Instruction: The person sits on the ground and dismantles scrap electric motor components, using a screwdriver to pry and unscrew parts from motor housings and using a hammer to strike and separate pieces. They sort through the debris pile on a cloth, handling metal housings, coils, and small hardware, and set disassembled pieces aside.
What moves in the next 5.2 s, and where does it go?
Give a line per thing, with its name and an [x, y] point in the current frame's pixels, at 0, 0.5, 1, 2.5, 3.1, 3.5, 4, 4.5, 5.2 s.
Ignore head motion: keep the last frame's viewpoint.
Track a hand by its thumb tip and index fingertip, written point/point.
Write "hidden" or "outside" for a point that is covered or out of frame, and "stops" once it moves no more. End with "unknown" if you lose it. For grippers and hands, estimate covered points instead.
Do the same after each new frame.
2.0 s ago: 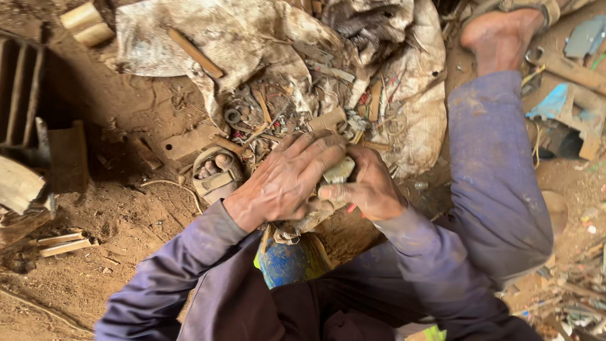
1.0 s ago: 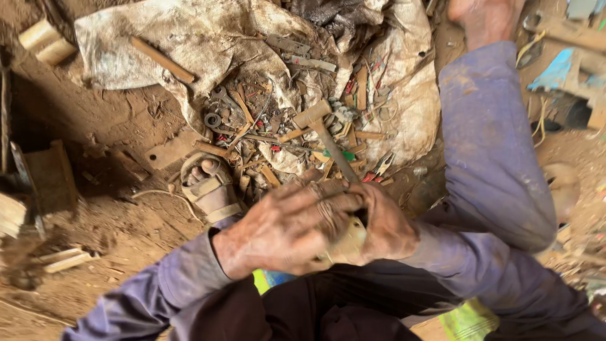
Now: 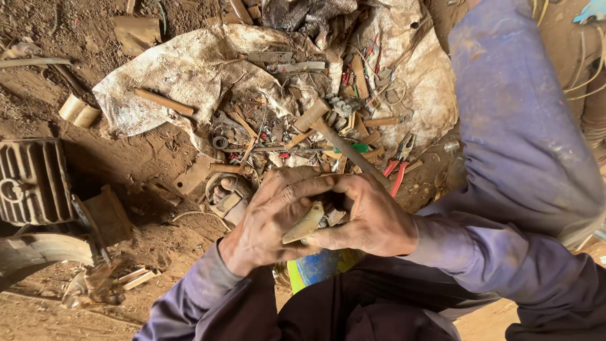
small electric motor with metal bracket: [316, 220] [335, 288] [312, 200] [266, 115] [255, 106] [266, 127] [272, 128] [266, 126] [272, 128]
green-handled screwdriver: [324, 150] [324, 150] [324, 150] [324, 150] [457, 183] outside [346, 167] [323, 150] [306, 147]
left hand: [324, 244]/[322, 189] [334, 279]/[335, 273] [318, 206]/[308, 186] [126, 158]/[86, 128] [258, 111]/[237, 90] [275, 123]/[245, 104] [287, 132]/[261, 120] [277, 133]/[242, 113] [280, 136]/[248, 115]
right hand: [310, 247]/[302, 216] [349, 304]/[328, 244] [321, 217]/[314, 196] [411, 156]/[409, 146] [439, 175]/[427, 154] [539, 225]/[539, 203] [356, 153]/[349, 139] [339, 148]/[330, 126] [315, 159]/[311, 138]

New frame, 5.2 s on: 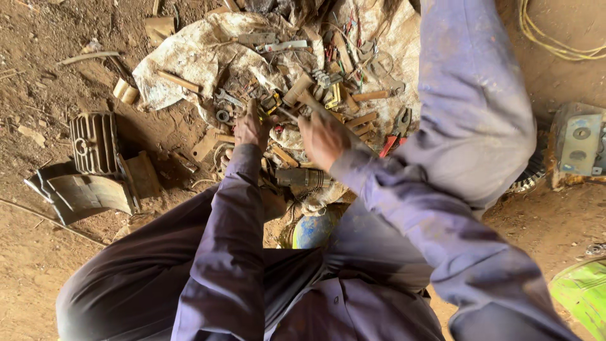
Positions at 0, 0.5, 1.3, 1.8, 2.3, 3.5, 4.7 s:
green-handled screwdriver: [296, 117] [298, 121] [291, 126] [297, 141] [300, 123] [299, 123] [291, 107]
left hand: [279, 113]/[254, 97] [281, 117]/[251, 94] [281, 115]/[250, 88] [281, 119]/[246, 94] [280, 113]/[250, 90] [280, 116]/[251, 90] [265, 111]/[243, 85]
right hand: [307, 131]/[304, 112] [309, 126]/[305, 119] [306, 134]/[301, 127] [303, 153]/[296, 129] [316, 132]/[313, 129] [315, 138]/[309, 128] [307, 104]/[312, 116]

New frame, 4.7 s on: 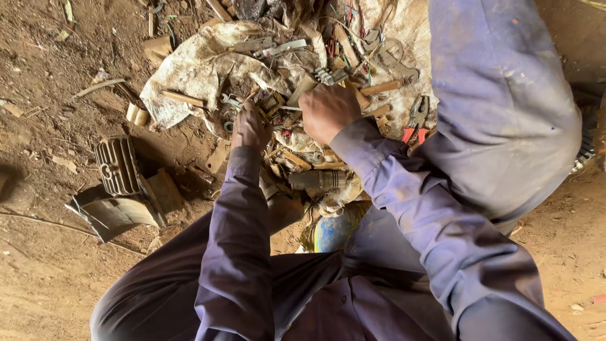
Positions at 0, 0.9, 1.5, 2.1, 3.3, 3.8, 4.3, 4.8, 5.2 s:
small electric motor with metal bracket: [268, 105] [272, 104] [273, 102] [273, 103] [277, 109] [273, 113] [278, 108] [322, 125] [337, 158]
green-handled screwdriver: [297, 109] [296, 124] [298, 122] [304, 113] [314, 120] [323, 106] [352, 99] [315, 95] [334, 111]
left hand: [273, 114]/[247, 90] [284, 116]/[265, 108] [290, 110]/[258, 99] [286, 114]/[256, 94] [286, 118]/[259, 95] [284, 134]/[285, 112] [279, 124]/[277, 112] [327, 161]/[304, 130] [341, 215]/[302, 152]
right hand: [312, 105]/[318, 117] [306, 138]/[306, 125] [317, 135]/[316, 133] [316, 122]/[312, 116] [333, 138]/[322, 114] [325, 102]/[315, 93] [380, 104]/[370, 90] [321, 137]/[315, 108] [345, 163]/[322, 133]

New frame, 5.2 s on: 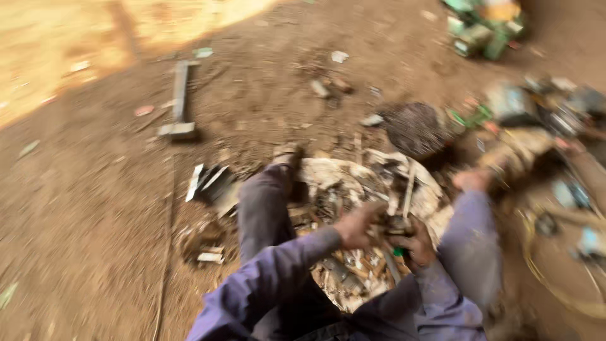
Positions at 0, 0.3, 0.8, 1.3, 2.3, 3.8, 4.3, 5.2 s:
small electric motor with metal bracket: [396, 225] [402, 229] [403, 224] [403, 206] [383, 199] [370, 211] [371, 212] [345, 219]
green-handled screwdriver: [405, 208] [417, 210] [431, 211] [421, 196] [406, 187] [389, 200] [389, 204] [386, 215]
left hand: [383, 249]/[388, 204] [384, 245]/[395, 212] [392, 235]/[396, 200] [396, 225]/[390, 195] [384, 211]/[375, 189] [356, 200]/[361, 197] [361, 218]/[366, 200] [354, 216]/[345, 208]
right hand: [392, 239]/[390, 218] [394, 245]/[409, 218] [406, 241]/[415, 218] [410, 225]/[408, 196] [396, 199]/[389, 189] [381, 231]/[381, 210] [379, 237]/[384, 210] [403, 235]/[394, 220]

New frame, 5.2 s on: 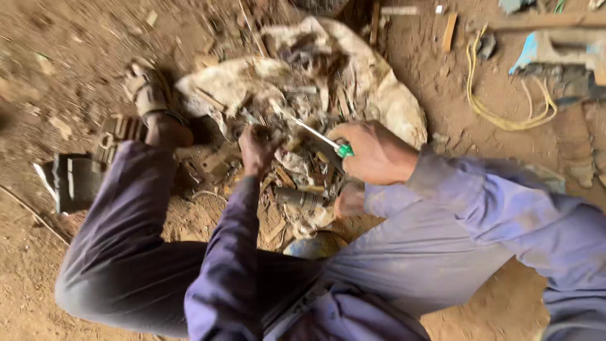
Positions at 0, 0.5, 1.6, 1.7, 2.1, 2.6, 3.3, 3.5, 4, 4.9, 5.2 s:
small electric motor with metal bracket: [276, 140] [275, 131] hidden hidden hidden hidden hidden hidden hidden [262, 122] [288, 124]
green-handled screwdriver: [324, 138] [324, 135] [282, 127] [289, 126] [291, 123] [286, 123] [284, 124] [284, 125] [285, 128] [225, 106] [228, 113]
short metal hammer: [327, 152] [327, 152] [322, 142] [325, 137] [347, 97] [310, 121] [312, 109] [297, 128] [302, 121] [325, 151] hidden
left hand: [284, 132]/[270, 125] [286, 139]/[276, 110] [292, 134]/[294, 129] [297, 134]/[297, 128] [290, 124]/[300, 121] [289, 122]/[289, 128] [289, 127]/[287, 120] [286, 125]/[288, 124] [285, 125]/[284, 118] [242, 99]/[241, 98] [229, 107]/[226, 108]
right hand: [352, 159]/[335, 139] [342, 140]/[329, 134] [324, 149]/[331, 145] [318, 141]/[327, 138] [334, 103]/[331, 113] [299, 133]/[307, 132] [307, 131]/[312, 124] [295, 137]/[308, 137] [302, 133]/[312, 138] [313, 152]/[321, 147] [284, 141]/[272, 117]

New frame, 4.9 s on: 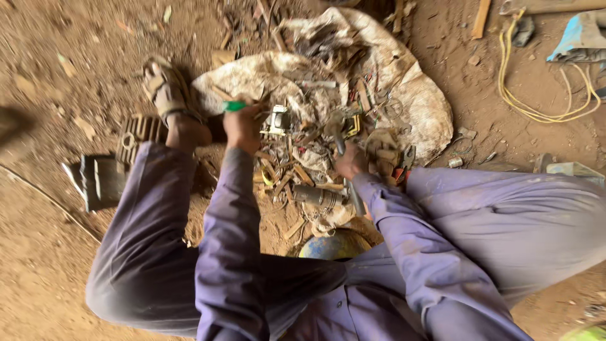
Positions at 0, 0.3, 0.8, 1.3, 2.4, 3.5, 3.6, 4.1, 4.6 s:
small electric motor with metal bracket: [278, 120] [307, 124] [293, 125] [308, 118] [323, 112] [367, 110] [385, 131] [405, 232] [508, 178]
green-handled screwdriver: [241, 105] [245, 115] [258, 150] [268, 139] [287, 133] [318, 132] [331, 139] [339, 224] hidden
short metal hammer: [342, 148] hidden hidden hidden [345, 101] [348, 162] stops
left hand: [258, 98]/[257, 97] [246, 109]/[243, 109] [225, 171]/[241, 152] [261, 153]/[263, 136] [283, 151]/[280, 144] [322, 145]/[302, 158] [327, 156]/[309, 168] [334, 237]/[321, 228] [279, 221]/[276, 217]
right hand: [330, 150]/[339, 144] [302, 143]/[289, 117] [270, 149]/[300, 139] [300, 122]/[310, 117] [321, 121]/[334, 109] [345, 144]/[381, 89] [368, 176]/[406, 88] [405, 270]/[389, 244] [472, 198]/[459, 194]

